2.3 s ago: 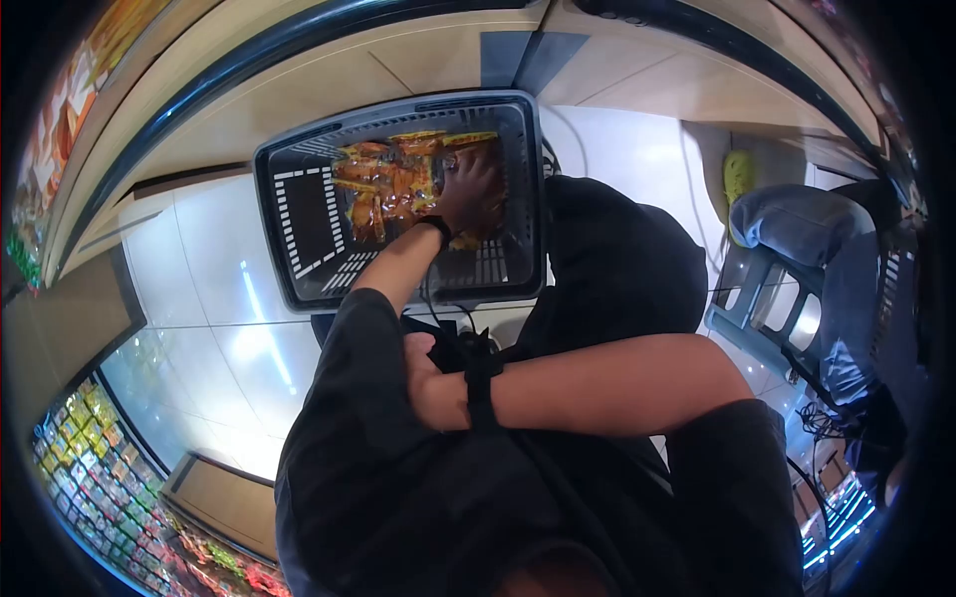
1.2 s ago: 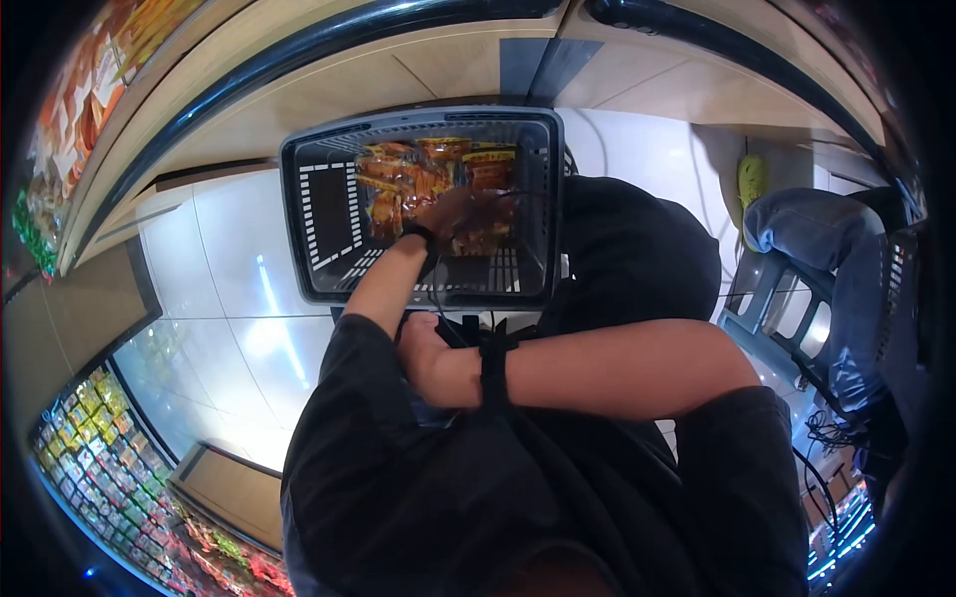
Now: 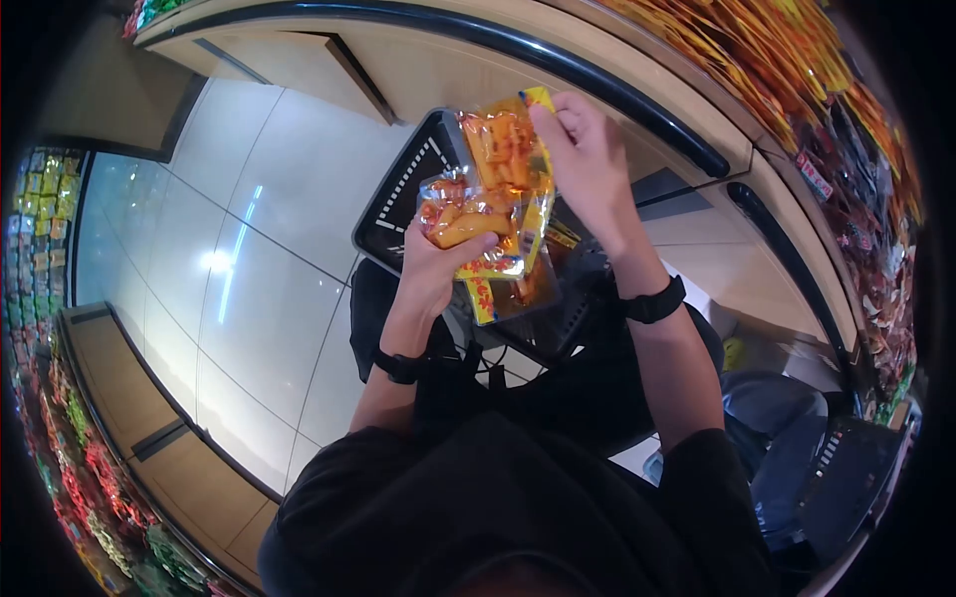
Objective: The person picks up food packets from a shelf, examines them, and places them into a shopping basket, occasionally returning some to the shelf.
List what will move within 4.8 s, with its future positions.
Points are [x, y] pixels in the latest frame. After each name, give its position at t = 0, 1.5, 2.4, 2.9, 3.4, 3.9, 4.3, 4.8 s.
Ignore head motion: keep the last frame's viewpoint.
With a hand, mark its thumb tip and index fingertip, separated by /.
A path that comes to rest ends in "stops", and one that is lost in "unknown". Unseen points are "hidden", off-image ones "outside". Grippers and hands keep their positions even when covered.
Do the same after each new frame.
yellow-topped orange snack packet: [505, 152] [487, 205] [472, 236] [464, 194] hidden hidden hidden hidden
yellow-topped orange snack packet: [475, 231] [443, 250] [412, 255] [396, 235] [366, 226] [367, 226] [365, 226] [380, 233]
left hand: [494, 240]/[474, 197] [459, 236]/[438, 199] [411, 229]/[423, 203] [409, 234]/[384, 202] [355, 232]/[339, 200] [358, 235]/[340, 203] [353, 233]/[345, 204] [342, 236]/[358, 203]
right hand: [530, 116]/[529, 125] [481, 161]/[495, 181] [510, 223]/[449, 218] [468, 214]/[484, 179] unknown

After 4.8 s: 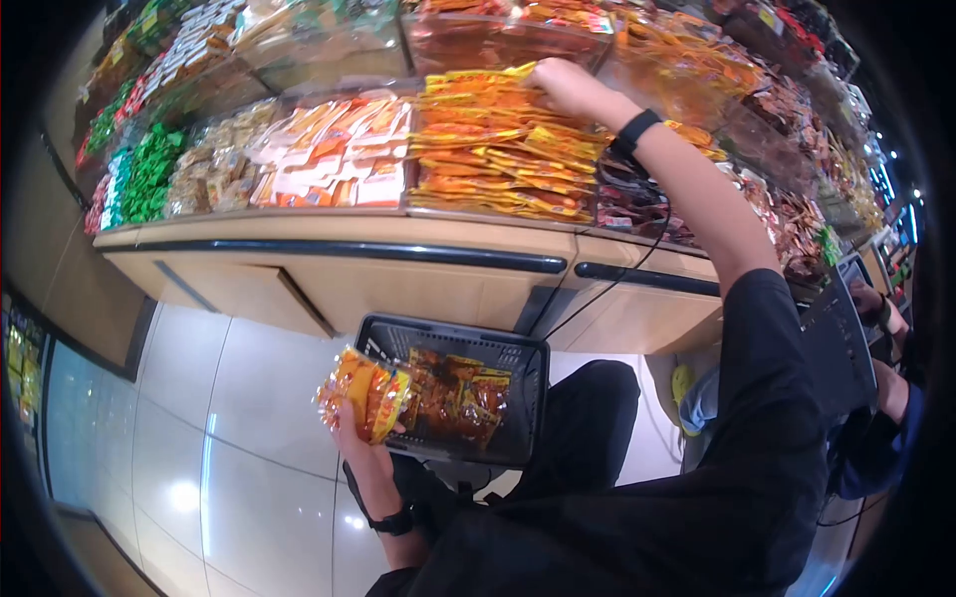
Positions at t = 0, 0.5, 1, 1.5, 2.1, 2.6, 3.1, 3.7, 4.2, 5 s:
yellow-topped orange snack packet: [367, 396] [361, 387] [410, 368] [425, 397] [432, 396] [450, 247] [567, 77] [540, 94] hidden hidden
yellow-topped orange snack packet: hidden hidden [370, 403] [355, 397] [360, 395] [380, 394] [368, 392] [376, 387] [380, 384] [405, 385]
left hand: [345, 400]/[346, 381] [352, 394]/[333, 382] [398, 392]/[372, 379] [386, 403]/[368, 389] [387, 407]/[366, 390] [366, 394]/[367, 382] [354, 394]/[353, 382] [361, 393]/[363, 378] [368, 395]/[370, 375] [411, 407]/[402, 390]
right hand: [545, 97]/[534, 86] [380, 382]/[381, 340] [404, 348]/[402, 342] [439, 367]/[435, 379] [432, 378]/[427, 379] [480, 256]/[489, 248] [583, 76]/[581, 61] [569, 92]/[556, 83] [416, 343]/[409, 318] [420, 358]/[411, 353]

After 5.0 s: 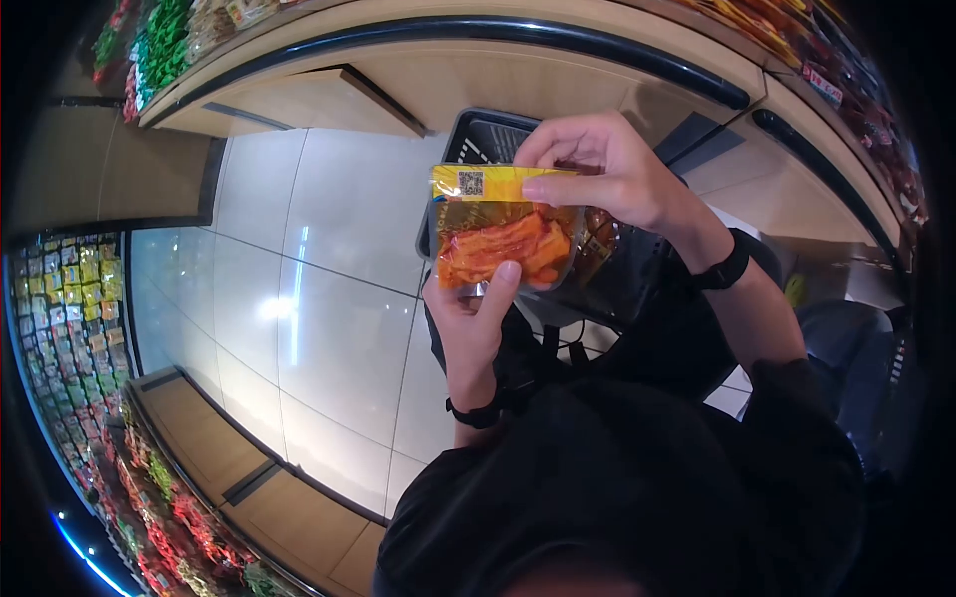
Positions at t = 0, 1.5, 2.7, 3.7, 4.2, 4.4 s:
dark plastic shopping basket: [550, 231] [555, 204] [557, 210] stops
left hand: [509, 263]/[500, 230] [442, 211]/[425, 210] [406, 93]/[384, 67] unknown

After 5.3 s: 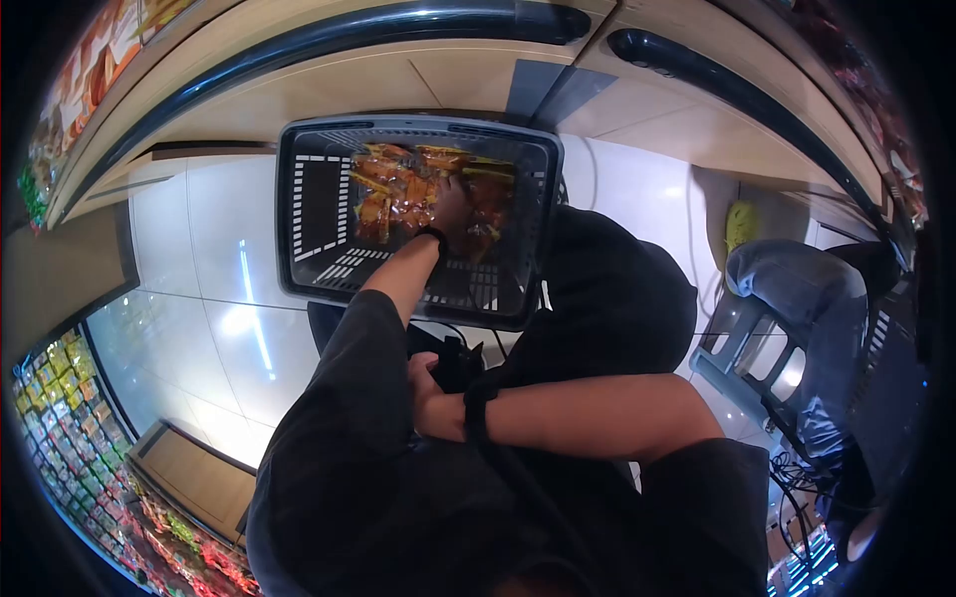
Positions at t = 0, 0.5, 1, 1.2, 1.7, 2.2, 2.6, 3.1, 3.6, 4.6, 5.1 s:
yellow-topped orange snack packet: hidden hidden hidden hidden hidden [264, 291] [212, 230] [218, 348] [197, 360] [247, 358] hidden
yellow-topped orange snack packet: hidden hidden hidden hidden [289, 220] [210, 280] [207, 304] [174, 352] [180, 373] [226, 359] [212, 380]
yellow-topped orange snack packet: hidden hidden hidden hidden [246, 201] [176, 282] [164, 311] [140, 339] [130, 357] [183, 335] [160, 359]
left hand: [476, 204]/[461, 182] [482, 190]/[474, 182] [501, 197]/[487, 171] [500, 190]/[487, 164] [299, 233]/[277, 206] [198, 296]/[200, 273] [183, 324]/[190, 304] [166, 367]/[164, 335] [165, 382]/[158, 350] [239, 373]/[198, 330] [217, 394]/[186, 354]
right hand: [413, 412]/[403, 387] [406, 410]/[396, 385] [406, 405]/[395, 380] [406, 404]/[394, 379] [278, 363]/[261, 346] [271, 304]/[253, 220] [208, 232]/[207, 202] [266, 345]/[233, 362] [242, 340]/[201, 374] [280, 393]/[263, 332] unknown

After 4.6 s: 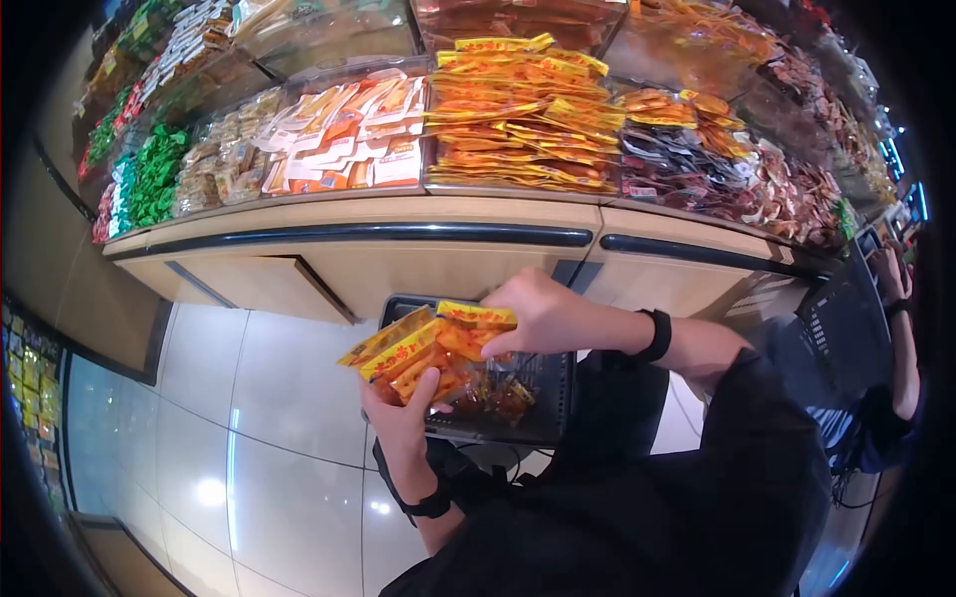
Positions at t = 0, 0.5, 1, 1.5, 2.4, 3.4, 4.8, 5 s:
yellow-topped orange snack packet: [472, 334] [551, 122] [537, 121] [536, 120] hidden hidden hidden hidden
yellow-topped orange snack packet: [414, 366] [397, 375] [385, 381] [393, 379] [410, 376] [416, 364] [573, 172] [550, 157]
yellow-topped orange snack packet: [384, 340] [355, 347] [340, 356] [349, 353] [365, 346] [397, 373] [353, 375] [354, 376]
left hand: [429, 370]/[389, 347] [407, 379]/[373, 358] [391, 384]/[360, 363] unknown
right hand: [493, 349]/[487, 321] [570, 131]/[575, 111] [574, 138]/[575, 129] [562, 133]/[564, 127] [526, 136]/[525, 128] [458, 424]/[422, 416] [598, 183]/[603, 178] [576, 174]/[572, 165]

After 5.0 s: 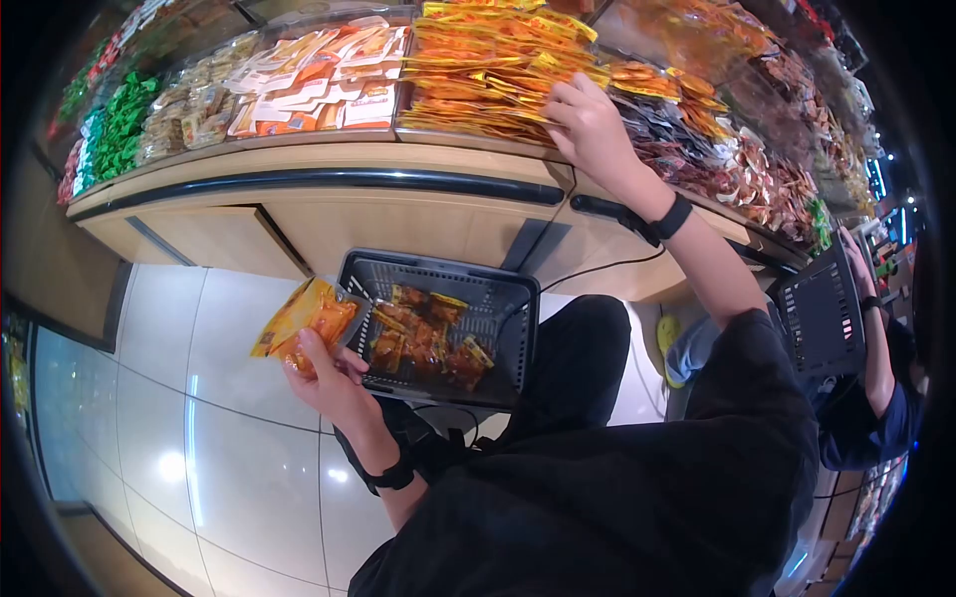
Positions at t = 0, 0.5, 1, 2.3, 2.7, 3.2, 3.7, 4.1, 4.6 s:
yellow-topped orange snack packet: [311, 324] [313, 324] [321, 316] [359, 348] [399, 328] [400, 325] [402, 328] [389, 343] [418, 300]
left hand: [301, 331]/[311, 331] [304, 331]/[314, 330] [309, 334]/[318, 324] [390, 320]/[391, 353] [361, 312]/[377, 328] [349, 328]/[365, 354] [349, 332]/[365, 365] [355, 325]/[374, 334] [410, 305]/[436, 318]
right hand: [555, 127]/[553, 117] [531, 121]/[534, 117] [523, 115]/[520, 112] [409, 295]/[408, 307] [405, 260]/[395, 279] [409, 279]/[406, 293] [409, 281]/[413, 300] [424, 300]/[391, 279] [445, 300]/[436, 268]

